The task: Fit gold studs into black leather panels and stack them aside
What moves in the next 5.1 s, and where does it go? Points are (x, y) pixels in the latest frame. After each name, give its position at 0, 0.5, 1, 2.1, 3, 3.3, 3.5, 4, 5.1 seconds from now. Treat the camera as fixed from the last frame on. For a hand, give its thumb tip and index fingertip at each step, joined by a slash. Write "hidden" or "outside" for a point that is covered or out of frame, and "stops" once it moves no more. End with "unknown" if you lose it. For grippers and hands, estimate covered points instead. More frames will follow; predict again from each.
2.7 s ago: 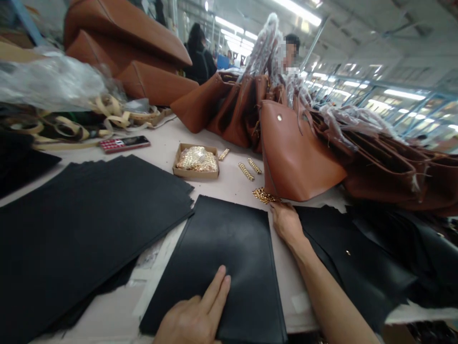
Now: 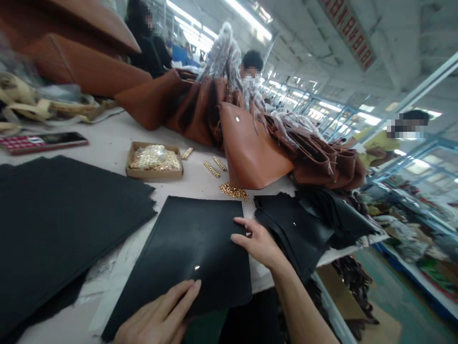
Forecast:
black leather panel: (190, 258) (292, 242) (299, 233) (293, 232) stops
black leather panel: (61, 229) (61, 229) (61, 229) (61, 229) (61, 229) (61, 229) outside (65, 333) (97, 331)
gold stud: (197, 269) (285, 251) (294, 227) stops
handful of gold stud backs: hidden hidden (172, 327) (152, 320) hidden hidden hidden hidden hidden
right hand: (231, 238)/(230, 221) (319, 235)/(316, 218) (309, 238)/(315, 228) (160, 329)/(140, 322) (158, 333)/outside (115, 325)/(96, 336) (42, 278)/(37, 283) (107, 320)/(102, 334) (70, 342)/(82, 337)

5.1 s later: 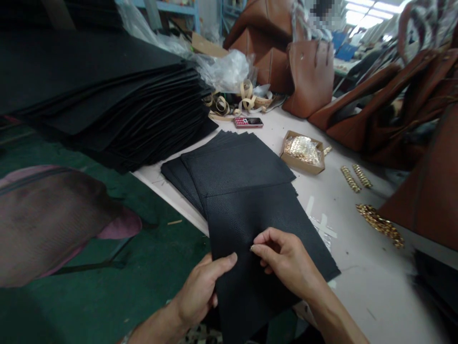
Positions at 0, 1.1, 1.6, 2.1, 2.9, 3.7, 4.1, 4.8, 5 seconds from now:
black leather panel: (265, 253) (245, 213) (307, 249) (308, 251) (310, 254) (309, 250) (309, 251) (295, 248) (299, 249)
gold stud: hidden hidden hidden hidden hidden (314, 268) (315, 271) (308, 266) (303, 264)
right hand: (252, 246)/(254, 247) (276, 233)/(286, 221) unknown

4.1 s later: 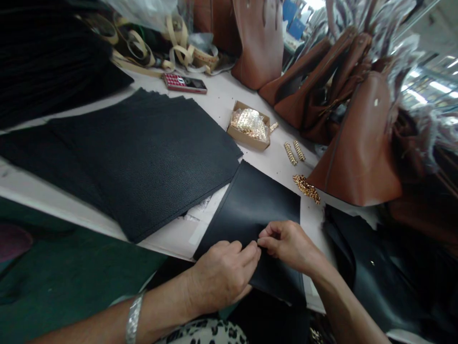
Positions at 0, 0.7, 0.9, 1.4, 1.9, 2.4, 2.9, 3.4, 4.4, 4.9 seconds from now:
black leather panel: (254, 225) (242, 225) (245, 224) (363, 283) (371, 270) stops
black leather panel: (147, 162) (147, 162) (147, 162) (147, 162) (147, 162) (147, 162) (147, 162) (147, 162) (147, 162) (195, 175)
gold stud: (258, 241) (250, 239) (246, 237) (346, 275) (376, 264) stops
handful of gold stud backs: hidden hidden hidden (246, 296) (258, 294) (241, 291) (232, 289) (216, 280) (184, 263) (153, 288)
left hand: (251, 286)/(261, 251) (239, 263)/(259, 253) unknown
right hand: (260, 240)/(260, 245) (273, 227)/(275, 220) (299, 230)/(300, 213) outside (347, 299)/(345, 284) (252, 291)/(234, 284) (247, 290)/(229, 273) (245, 282)/(237, 281) (201, 262)/(195, 269) (185, 202)/(192, 205)

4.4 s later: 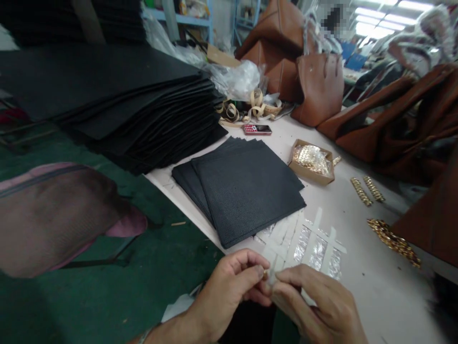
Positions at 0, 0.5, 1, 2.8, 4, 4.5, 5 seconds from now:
black leather panel: (247, 191) (259, 198) (271, 266) hidden hidden hidden (315, 267)
handful of gold stud backs: (265, 275) (242, 287) (219, 299) hidden hidden hidden hidden
left hand: (269, 269)/(269, 271) (217, 250)/(221, 264) (253, 302)/(252, 309) unknown
right hand: (282, 279)/(277, 283) (260, 221)/(262, 225) (297, 282)/(290, 284) unknown

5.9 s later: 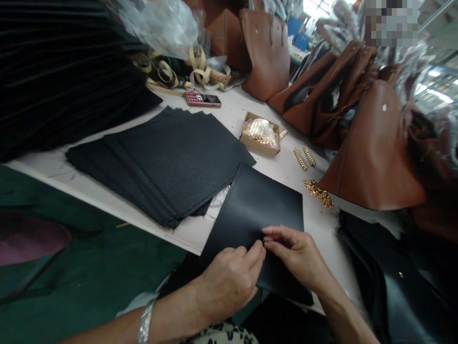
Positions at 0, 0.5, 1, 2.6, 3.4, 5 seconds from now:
black leather panel: (258, 225) (262, 230) (261, 232) (405, 276) stops
black leather panel: (179, 162) (179, 162) (179, 162) (179, 162) (179, 162) (216, 249)
gold stud: (263, 242) (263, 242) (265, 246) (402, 268) stops
left hand: (257, 284)/(265, 251) (258, 278)/(265, 252) (255, 275)/(265, 253) (267, 253)/(278, 239) (176, 230)/(183, 206) (191, 252)/(190, 271)

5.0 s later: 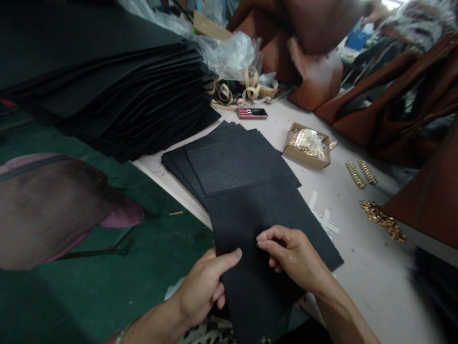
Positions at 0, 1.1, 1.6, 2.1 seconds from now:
black leather panel: (268, 253) (313, 241) (308, 243) (304, 244)
left hand: (243, 250)/(239, 267) (276, 273)/(312, 254) unknown

